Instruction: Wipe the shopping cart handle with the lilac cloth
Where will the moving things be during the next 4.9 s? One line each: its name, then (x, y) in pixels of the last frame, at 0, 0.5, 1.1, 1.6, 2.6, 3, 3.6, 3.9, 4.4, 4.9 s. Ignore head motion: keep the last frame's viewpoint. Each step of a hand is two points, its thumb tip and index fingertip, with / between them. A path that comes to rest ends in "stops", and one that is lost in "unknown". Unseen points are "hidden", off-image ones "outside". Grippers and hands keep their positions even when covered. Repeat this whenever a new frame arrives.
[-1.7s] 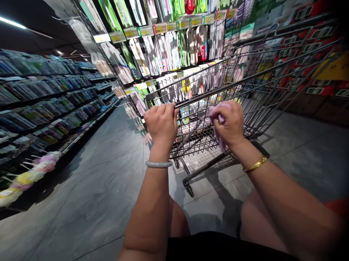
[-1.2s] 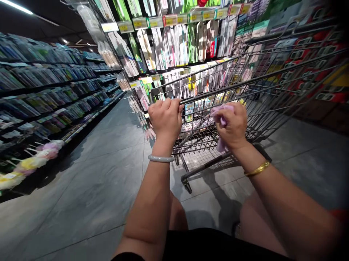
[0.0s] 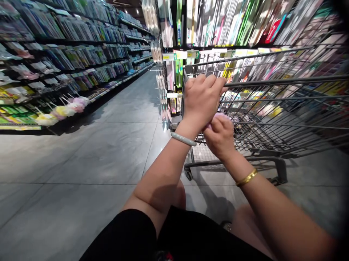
lilac cloth: (219, 117) (200, 138) (205, 139) (219, 135) (245, 128) (241, 132) (234, 135) (243, 130) (230, 131) (234, 133)
right hand: (205, 128)/(203, 127) (201, 139)/(198, 140) (206, 145)/(204, 146) (221, 137)/(216, 136) (244, 127)/(243, 124) (242, 130)/(238, 127) (235, 134)/(232, 132) (242, 128)/(240, 127) (227, 134)/(221, 133) (234, 133)/(228, 131)

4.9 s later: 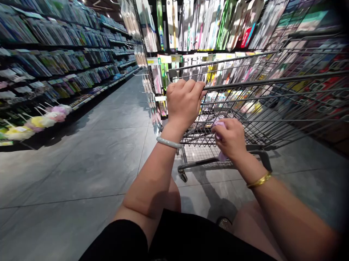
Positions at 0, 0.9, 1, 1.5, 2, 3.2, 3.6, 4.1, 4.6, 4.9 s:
lilac cloth: (219, 133) (248, 124) (244, 127) (262, 109) (252, 102) (243, 101) (241, 103) (239, 104) (229, 106) (231, 106)
right hand: (218, 132)/(213, 131) (252, 117)/(251, 113) (249, 118)/(248, 116) (270, 103)/(267, 97) (262, 97)/(259, 90) (244, 96)/(241, 91) (246, 97)/(242, 92) (243, 98)/(239, 94) (222, 102)/(225, 95) (224, 103)/(228, 94)

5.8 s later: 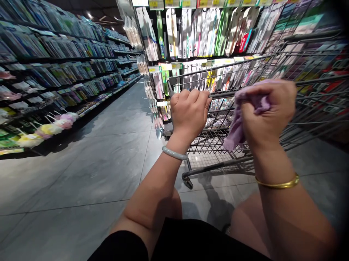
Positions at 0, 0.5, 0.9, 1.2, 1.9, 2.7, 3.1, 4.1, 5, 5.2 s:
lilac cloth: (242, 109) (235, 118) (236, 127) (242, 112) (234, 119) (240, 117) (240, 116) (253, 112) (254, 102) (234, 115)
right hand: (246, 103)/(242, 98) (238, 107)/(233, 101) (228, 113)/(224, 109) (244, 104)/(240, 98) (237, 108)/(234, 102) (244, 106)/(241, 101) (246, 106)/(242, 101) (261, 101)/(258, 95) (246, 103)/(265, 80) (235, 110)/(237, 94)

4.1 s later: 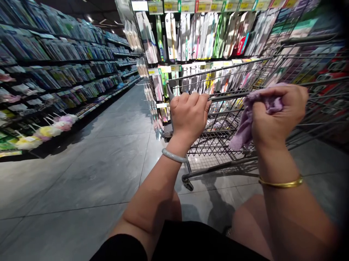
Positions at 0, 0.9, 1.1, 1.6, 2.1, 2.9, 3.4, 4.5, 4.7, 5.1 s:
lilac cloth: (251, 115) (251, 104) (233, 117) (236, 111) (238, 111) (250, 104) (243, 109) (237, 114) (233, 116) (227, 119)
right hand: (258, 104)/(255, 98) (244, 105)/(261, 83) (233, 112)/(235, 97) (242, 107)/(246, 91) (243, 106)/(246, 91) (250, 102)/(255, 83) (243, 106)/(247, 89) (239, 108)/(240, 94) (235, 110)/(235, 96) (229, 114)/(228, 98)

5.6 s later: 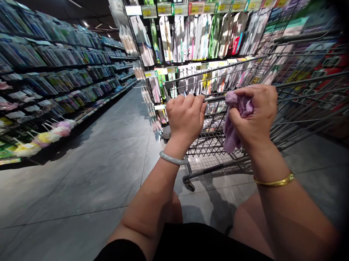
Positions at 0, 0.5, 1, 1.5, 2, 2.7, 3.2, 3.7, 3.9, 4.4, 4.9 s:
lilac cloth: (233, 115) (232, 114) (232, 115) (227, 119) (226, 119) (225, 120) (224, 119) (224, 119) (230, 118) (230, 118) (235, 114)
right hand: (235, 107)/(233, 95) (233, 109)/(231, 96) (232, 110)/(231, 97) (226, 115)/(225, 102) (225, 116)/(223, 102) (223, 118)/(222, 103) (223, 117)/(221, 104) (223, 117)/(222, 103) (228, 114)/(228, 101) (229, 114)/(229, 100) (236, 110)/(235, 97)

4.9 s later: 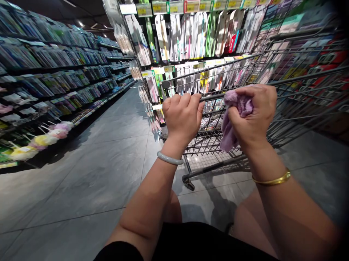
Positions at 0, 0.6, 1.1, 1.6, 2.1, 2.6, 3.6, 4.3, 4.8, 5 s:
lilac cloth: (232, 112) (233, 111) (231, 112) (226, 116) (227, 116) (225, 118) (218, 125) (218, 125) (221, 121) (224, 119)
right hand: (233, 108)/(232, 94) (234, 108)/(240, 91) (231, 109)/(235, 96) (225, 114)/(227, 100) (225, 113)/(227, 100) (223, 115)/(225, 102) (214, 124)/(213, 113) (216, 122)/(215, 110) (221, 118)/(222, 106) (224, 116)/(225, 103)

